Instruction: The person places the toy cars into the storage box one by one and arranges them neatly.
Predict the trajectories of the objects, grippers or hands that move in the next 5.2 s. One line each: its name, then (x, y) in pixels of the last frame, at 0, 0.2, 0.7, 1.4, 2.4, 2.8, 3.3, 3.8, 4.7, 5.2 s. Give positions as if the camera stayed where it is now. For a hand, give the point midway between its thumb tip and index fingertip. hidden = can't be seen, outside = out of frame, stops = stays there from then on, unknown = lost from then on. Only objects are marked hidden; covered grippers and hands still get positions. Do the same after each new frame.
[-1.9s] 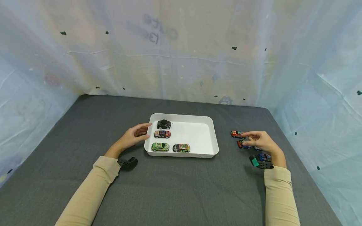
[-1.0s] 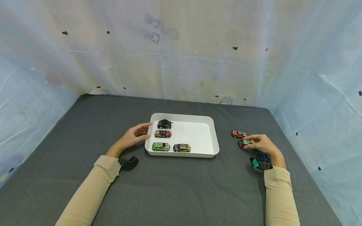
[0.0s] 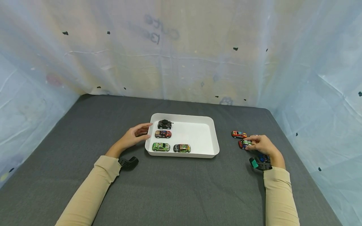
green, white and blue toy car with a red end: (245, 144) (245, 144) (244, 141) (239, 137) (228, 134) (223, 133) (212, 135) (204, 136) (190, 137) (185, 136)
right hand: (244, 145) (243, 144) (242, 142) (236, 138) (226, 136) (220, 136) (210, 137) (201, 138) (186, 139) (181, 138)

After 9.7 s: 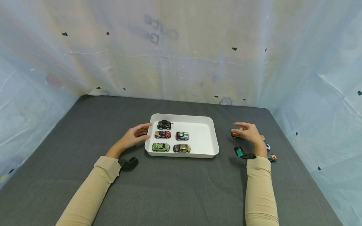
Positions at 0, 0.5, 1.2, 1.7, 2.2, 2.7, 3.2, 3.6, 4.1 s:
orange and red toy car: (237, 136) (237, 136) (238, 134) (238, 134) (237, 132) (235, 128) (233, 126) (229, 125) (225, 124)
right hand: (231, 127) (237, 131) (237, 134) (238, 134) (237, 132) (235, 130) (232, 128) (228, 127) (223, 125)

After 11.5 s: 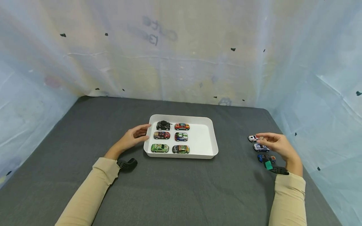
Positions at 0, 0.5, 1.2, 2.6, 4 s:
blue toy car with an orange rear: (266, 158) (266, 158) (266, 158) (265, 155) (236, 137)
right hand: (256, 140) (260, 146) (264, 151) (266, 155) (236, 139)

